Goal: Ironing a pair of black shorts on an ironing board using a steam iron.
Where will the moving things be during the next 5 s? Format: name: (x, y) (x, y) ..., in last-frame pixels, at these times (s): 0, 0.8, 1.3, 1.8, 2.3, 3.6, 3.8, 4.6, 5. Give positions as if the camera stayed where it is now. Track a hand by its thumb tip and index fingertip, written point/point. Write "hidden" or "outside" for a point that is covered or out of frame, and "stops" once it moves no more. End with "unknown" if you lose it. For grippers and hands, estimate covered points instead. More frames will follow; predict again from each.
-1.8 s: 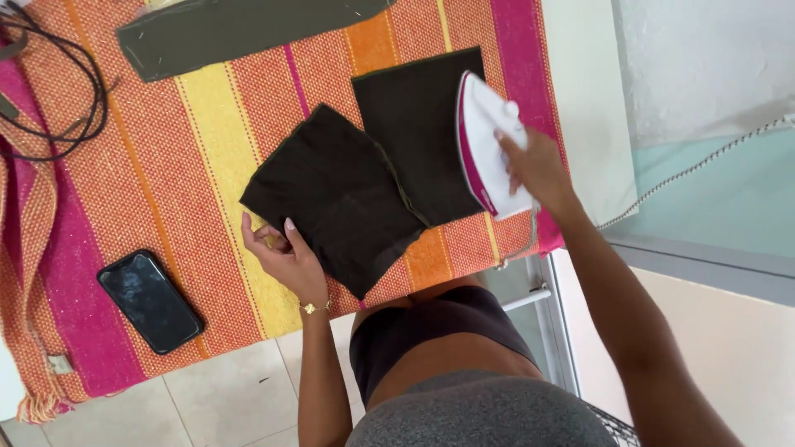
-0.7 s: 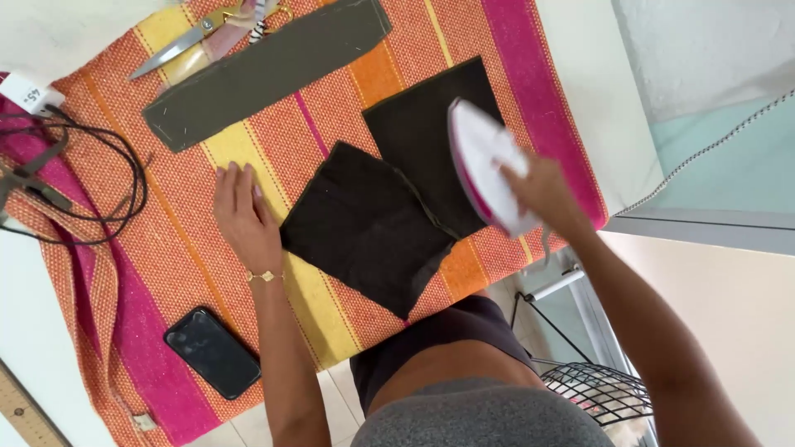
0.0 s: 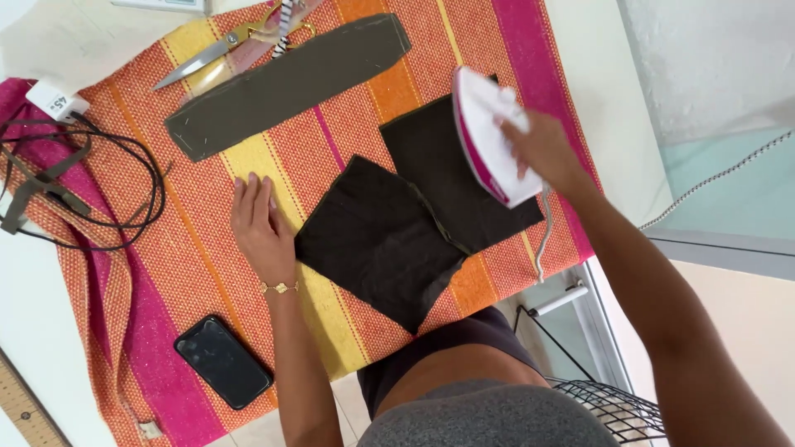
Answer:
white and magenta steam iron: (496, 137) (435, 154) (428, 155) (423, 162) (484, 115) (436, 151) (441, 147) (504, 101) (508, 226)
left hand: (271, 202)/(269, 179) (270, 202)/(268, 178) (272, 202)/(270, 179) (271, 205)/(267, 178) (271, 205)/(269, 180) (269, 206)/(268, 180) (269, 207)/(268, 181) (264, 202)/(266, 180) (397, 231)/(412, 224)
right hand: (499, 125)/(505, 133) (434, 150)/(446, 151) (427, 147)/(443, 154) (424, 153)/(439, 158) (487, 102)/(493, 110) (440, 143)/(449, 142) (439, 142)/(454, 142) (503, 78)/(514, 96) (517, 232)/(529, 220)

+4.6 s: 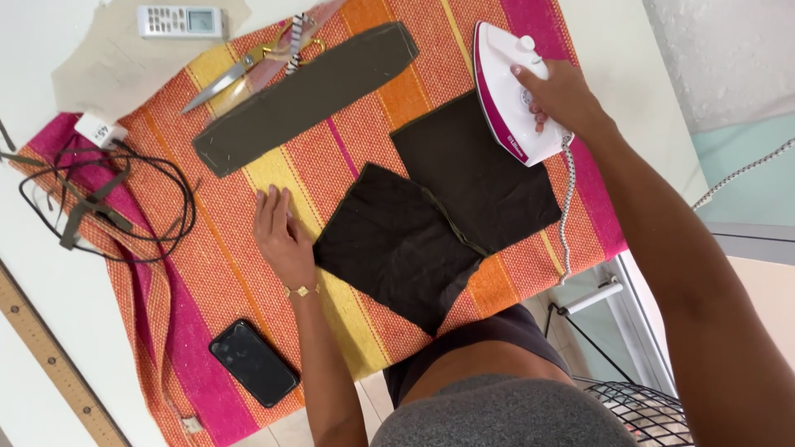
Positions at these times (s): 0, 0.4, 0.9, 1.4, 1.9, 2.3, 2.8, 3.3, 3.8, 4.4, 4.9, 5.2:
white and magenta steam iron: (515, 94) (525, 222) (555, 285) (560, 283) (564, 281) (565, 283) (564, 287) (548, 288) (554, 285) (528, 282) (515, 271) (503, 258)
left hand: (283, 209)/(283, 187) (410, 232)/(425, 225) (451, 248)/(468, 243) (443, 250)/(467, 246) (444, 243)/(462, 239) (439, 242)/(460, 239) (435, 243)/(464, 243) (429, 249)/(474, 250) (429, 252)/(471, 248) (435, 246)/(465, 227) (424, 238)/(452, 214) (410, 223)/(434, 198)
right hand: (513, 71)/(526, 89) (533, 228)/(547, 215) (563, 305)/(579, 306) (573, 307)/(591, 306) (575, 306)/(595, 309) (577, 307)/(599, 311) (575, 312)/(595, 313) (557, 315)/(573, 310) (562, 311)/(580, 308) (536, 301)/(548, 299) (524, 288)/(536, 288) (510, 275)/(524, 275)

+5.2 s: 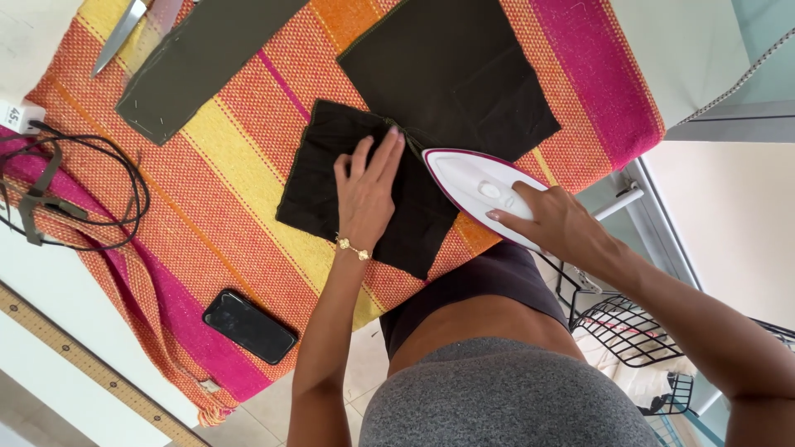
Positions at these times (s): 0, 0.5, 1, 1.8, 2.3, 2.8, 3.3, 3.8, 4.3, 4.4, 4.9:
white and magenta steam iron: (488, 194) (478, 185) (486, 187) (486, 194) (473, 137) (515, 97) (461, 205) (380, 249) (357, 226) (364, 179) (337, 188)
left hand: (381, 169)/(401, 136) (376, 125)/(373, 117) (322, 137)/(304, 119) (322, 262)/(299, 249) (323, 264)/(296, 251) (361, 267)/(338, 255) (405, 262)/(371, 261) (283, 242)/(244, 236) (288, 219)/(262, 204) (289, 221)/(261, 205) (246, 246)/(207, 229)
right hand: (496, 212)/(513, 209) (486, 202)/(503, 200) (489, 202)/(509, 194) (491, 207)/(518, 209) (470, 138)/(502, 150) (515, 93)/(531, 100) (468, 214)/(488, 206) (377, 262)/(406, 243) (350, 223)/(384, 219) (354, 186)/(391, 184) (326, 185)/(360, 178)

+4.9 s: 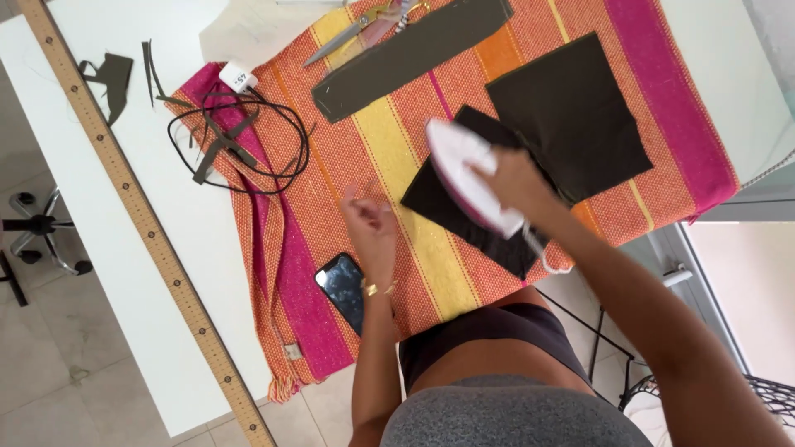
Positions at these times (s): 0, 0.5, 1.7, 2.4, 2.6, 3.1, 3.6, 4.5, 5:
white and magenta steam iron: (471, 178) (441, 197) (450, 191) (507, 198) (495, 241) (527, 220) (527, 240) (524, 259) (522, 257)
left hand: (387, 210)/(361, 188) (266, 275)/(242, 265) (266, 276)/(247, 265) (267, 276)/(251, 265) (264, 279)/(249, 268) (292, 291)/(283, 273) stops
right hand: (468, 170)/(489, 175) (434, 195)/(454, 190) (444, 189)/(466, 188) (511, 199)/(523, 202) (495, 246)/(512, 229) (522, 228)/(539, 224) (524, 242)/(540, 236) (521, 259)/(536, 260) (522, 256)/(536, 256)

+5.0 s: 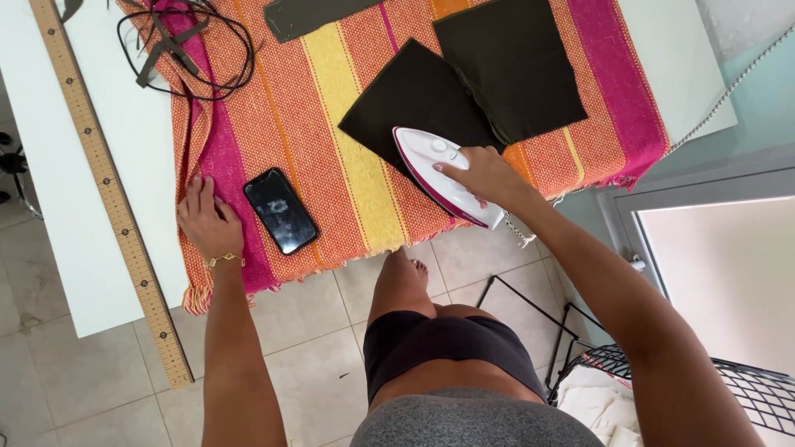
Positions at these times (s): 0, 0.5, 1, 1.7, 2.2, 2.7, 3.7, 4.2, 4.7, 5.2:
white and magenta steam iron: (443, 175) (444, 174) (439, 164) (425, 153) (423, 155) (423, 156) (439, 103) (439, 103) (440, 104) (479, 147)
black smartphone: (281, 211) (281, 211) (271, 203) (252, 179) stops
left hand: (216, 200)/(211, 178) (214, 197)/(203, 173) (310, 225)/(312, 201) (359, 122)/(341, 96) (350, 106)/(336, 85) (342, 107)/(331, 83) (343, 111)/(330, 86) stops
right hand: (441, 170)/(460, 179) (437, 170)/(459, 182) (432, 167)/(452, 163) (418, 170)/(438, 168) (417, 168)/(441, 171) (418, 166)/(440, 171) (440, 98)/(454, 119) (441, 99)/(454, 119) (442, 100)/(456, 122) (478, 139)/(489, 165)

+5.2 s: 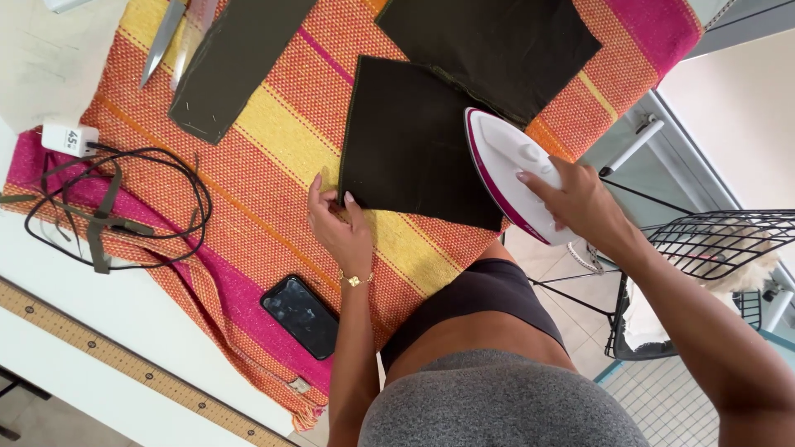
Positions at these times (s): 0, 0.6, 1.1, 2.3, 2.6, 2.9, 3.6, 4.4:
white and magenta steam iron: (520, 174) (418, 113) (397, 100) (392, 137) (385, 150) (385, 150) (379, 188) (398, 103)
left hand: (345, 195)/(317, 177) (344, 194)/(317, 177) (281, 216)/(253, 203) (192, 275)/(186, 262) stops
right hand: (519, 171)/(536, 184) (411, 109)/(438, 113) (383, 87)/(417, 97) (380, 130)/(406, 131) (380, 148)/(404, 150) (380, 146)/(404, 151) (365, 200)/(386, 181) (384, 89)/(419, 100)

